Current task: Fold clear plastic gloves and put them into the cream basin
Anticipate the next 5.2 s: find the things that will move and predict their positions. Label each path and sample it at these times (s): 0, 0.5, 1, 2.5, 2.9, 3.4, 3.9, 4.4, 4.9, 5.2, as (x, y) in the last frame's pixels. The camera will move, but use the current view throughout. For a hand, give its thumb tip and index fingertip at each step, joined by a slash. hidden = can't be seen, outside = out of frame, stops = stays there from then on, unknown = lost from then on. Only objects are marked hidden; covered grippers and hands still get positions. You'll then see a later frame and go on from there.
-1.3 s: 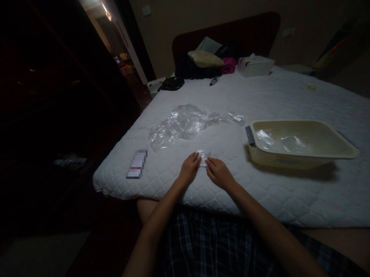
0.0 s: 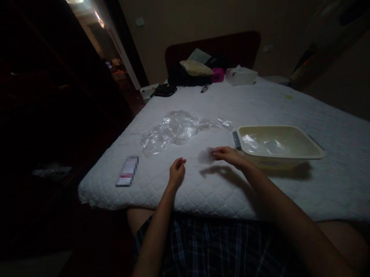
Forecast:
folded clear plastic glove: (206, 156) (255, 143) (299, 135) (267, 151) (271, 151) hidden hidden hidden hidden hidden
clear plastic glove: hidden hidden hidden hidden hidden hidden hidden (180, 140) (188, 151) (193, 152)
left hand: (183, 165)/(183, 159) (189, 169)/(191, 165) (190, 169)/(191, 165) (190, 168)/(191, 165) (189, 168)/(191, 165) (189, 168)/(191, 165) (187, 162)/(189, 160) (181, 148)/(184, 146) (184, 149)/(186, 150) (178, 151)/(179, 151)
right hand: (213, 155)/(212, 157) (263, 140)/(258, 141) (305, 133)/(296, 136) (274, 155)/(266, 152) (273, 146)/(268, 146) (204, 154)/(201, 148) (198, 161)/(197, 155) (198, 161)/(197, 156) (199, 161)/(197, 156) (206, 156)/(203, 156)

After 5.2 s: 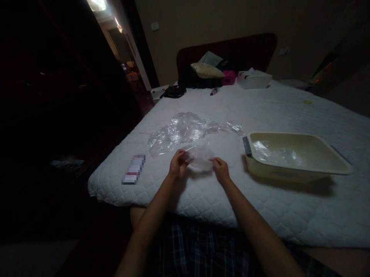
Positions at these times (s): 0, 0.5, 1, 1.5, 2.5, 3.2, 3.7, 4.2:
clear plastic glove: (199, 155) (198, 179) (199, 181) (198, 181) (203, 171) (198, 175) (199, 192) (202, 194)
left hand: (184, 153)/(185, 153) (191, 162)/(191, 163) (196, 163)/(195, 165) (196, 164)/(195, 166) (195, 165)/(195, 167) (180, 163)/(185, 162) (193, 170)/(195, 175) (193, 166)/(199, 174)
right hand: (213, 160)/(209, 160) (220, 159)/(214, 158) (203, 170)/(201, 172) (197, 175)/(199, 176) (209, 167)/(209, 165) (216, 164)/(213, 164) (216, 163)/(210, 168) (207, 171)/(208, 173)

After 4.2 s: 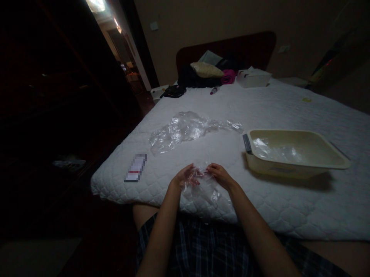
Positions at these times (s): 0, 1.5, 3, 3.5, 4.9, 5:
clear plastic glove: (203, 191) (204, 181) (205, 178) (204, 178) (202, 174) (202, 174)
left hand: (194, 164)/(199, 171) (192, 158)/(193, 163) (189, 158)/(188, 164) (189, 165)/(187, 165) (190, 159)/(189, 162) (190, 159)/(189, 162)
right hand: (208, 168)/(208, 170) (215, 157)/(215, 159) (216, 159)/(216, 160) (223, 161)/(221, 159) (213, 207)/(206, 204) (215, 207)/(208, 203)

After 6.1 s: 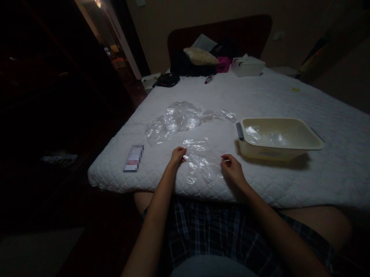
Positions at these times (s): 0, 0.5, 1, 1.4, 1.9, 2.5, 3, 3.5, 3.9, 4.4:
clear plastic glove: (202, 162) (203, 160) (204, 162) (204, 162) (205, 162) (204, 159) (204, 160) (205, 161) (214, 164) (214, 165)
left hand: (187, 149)/(186, 151) (187, 149)/(186, 151) (188, 149)/(186, 151) (187, 148)/(186, 151) (181, 147)/(181, 150) (224, 163)/(225, 163) (235, 171)/(231, 170) (236, 171)/(234, 170) (213, 151)/(213, 153) (211, 153)/(210, 155)
right hand: (223, 162)/(221, 158) (231, 170)/(226, 167) (227, 179)/(223, 176) (225, 185)/(221, 181) (229, 185)/(224, 181) (231, 186)/(229, 185) (240, 181)/(237, 182) (251, 174)/(245, 175) (234, 161)/(232, 160) (222, 159)/(219, 155)

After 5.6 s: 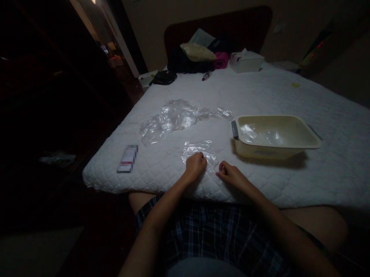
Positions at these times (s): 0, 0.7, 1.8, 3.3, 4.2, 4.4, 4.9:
clear plastic glove: (208, 164) (211, 166) (205, 167) (205, 169) stops
left hand: (204, 158)/(204, 159) (207, 160)/(207, 161) (185, 145)/(185, 147) (189, 147)/(187, 147) (180, 151)/(177, 156) (181, 155)/(180, 157) (182, 158)/(182, 155)
right hand: (217, 173)/(219, 172) (218, 162)/(218, 165) (216, 147)/(217, 149) (214, 147)/(213, 146) (212, 149)/(213, 151) (212, 152)/(212, 152) (212, 154)/(212, 154)

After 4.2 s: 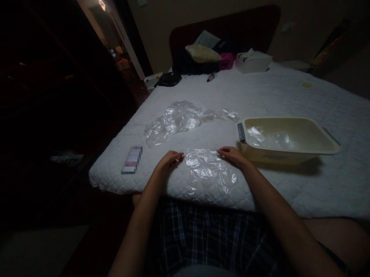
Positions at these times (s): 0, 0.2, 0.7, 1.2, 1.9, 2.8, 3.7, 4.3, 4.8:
left hand: (184, 154)/(181, 158) (185, 157)/(184, 159) (186, 161)/(185, 158) (186, 156)/(185, 157) (189, 161)/(187, 157) (189, 159)/(188, 157) (193, 163)/(191, 162) (193, 165)/(195, 163) (197, 176)/(200, 166)
right hand: (217, 151)/(218, 154) (217, 155)/(217, 155) (217, 157)/(217, 157) (217, 157)/(218, 157) (217, 158)/(217, 156) (222, 157)/(220, 156) (225, 163)/(221, 164) (205, 160)/(207, 161) (209, 159)/(210, 163)

